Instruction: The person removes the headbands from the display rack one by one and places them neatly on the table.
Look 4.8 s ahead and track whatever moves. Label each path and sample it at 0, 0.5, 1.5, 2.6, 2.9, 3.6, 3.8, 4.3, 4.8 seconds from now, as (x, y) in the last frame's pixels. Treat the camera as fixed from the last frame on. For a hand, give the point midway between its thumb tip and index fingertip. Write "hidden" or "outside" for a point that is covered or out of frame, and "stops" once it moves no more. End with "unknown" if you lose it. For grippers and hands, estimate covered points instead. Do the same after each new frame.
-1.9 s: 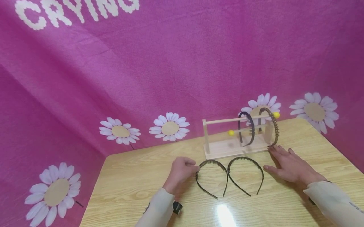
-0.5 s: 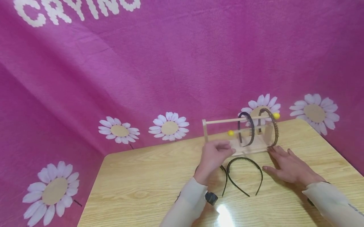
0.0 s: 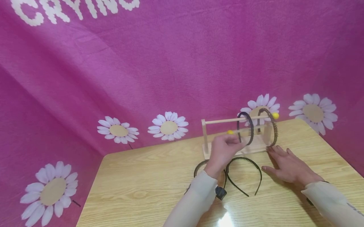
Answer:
black toothed headband: (246, 129) (246, 129) (246, 125) (246, 121) (245, 119) (244, 113) (244, 111) (241, 109) (240, 107)
left hand: (243, 139) (248, 134) (254, 132) (251, 130) (250, 128) (249, 123) (249, 122) (246, 119) (244, 118)

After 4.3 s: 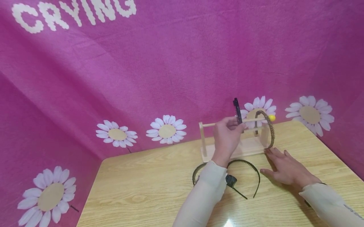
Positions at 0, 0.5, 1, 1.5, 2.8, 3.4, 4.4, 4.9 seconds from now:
black toothed headband: (238, 111) (236, 110) (237, 109) (236, 108) (236, 109) (234, 117) (222, 141) (216, 151)
left hand: (243, 121) (241, 120) (240, 119) (237, 119) (232, 121) (226, 127) (209, 144) (204, 151)

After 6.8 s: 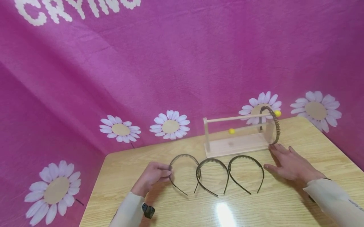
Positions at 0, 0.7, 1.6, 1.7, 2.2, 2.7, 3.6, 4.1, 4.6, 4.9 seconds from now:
black toothed headband: (184, 173) (180, 178) (181, 180) stops
left hand: (174, 168) (170, 173) (171, 175) (171, 175) (171, 176) (169, 176) (183, 156) (205, 150) (230, 144) (241, 141)

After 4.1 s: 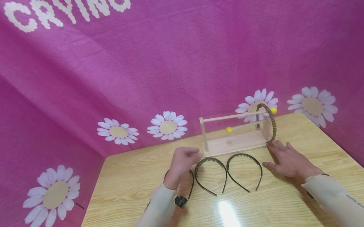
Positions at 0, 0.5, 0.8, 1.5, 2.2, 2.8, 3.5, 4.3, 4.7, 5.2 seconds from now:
brown toothed headband: (267, 122) (267, 122) (267, 122) (267, 122) (267, 120) (267, 120) (267, 112) (263, 103) (261, 99) (257, 102)
left hand: (203, 150) (227, 143) (238, 140) (259, 132) (276, 124) (277, 123) (276, 118) (269, 108) (263, 104) (250, 106)

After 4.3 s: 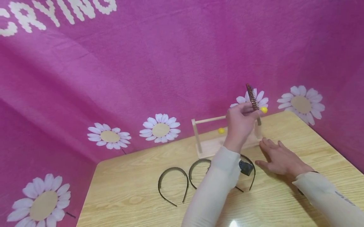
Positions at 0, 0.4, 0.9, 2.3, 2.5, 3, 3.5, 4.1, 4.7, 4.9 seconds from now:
brown toothed headband: (254, 103) (251, 99) (248, 102) (219, 139) (214, 143) (196, 155) (177, 165) (161, 174) (141, 187) (138, 188)
left hand: (259, 108) (253, 105) (240, 107) (202, 135) (197, 138) (179, 147) (162, 157) (148, 165) (132, 175) (129, 176)

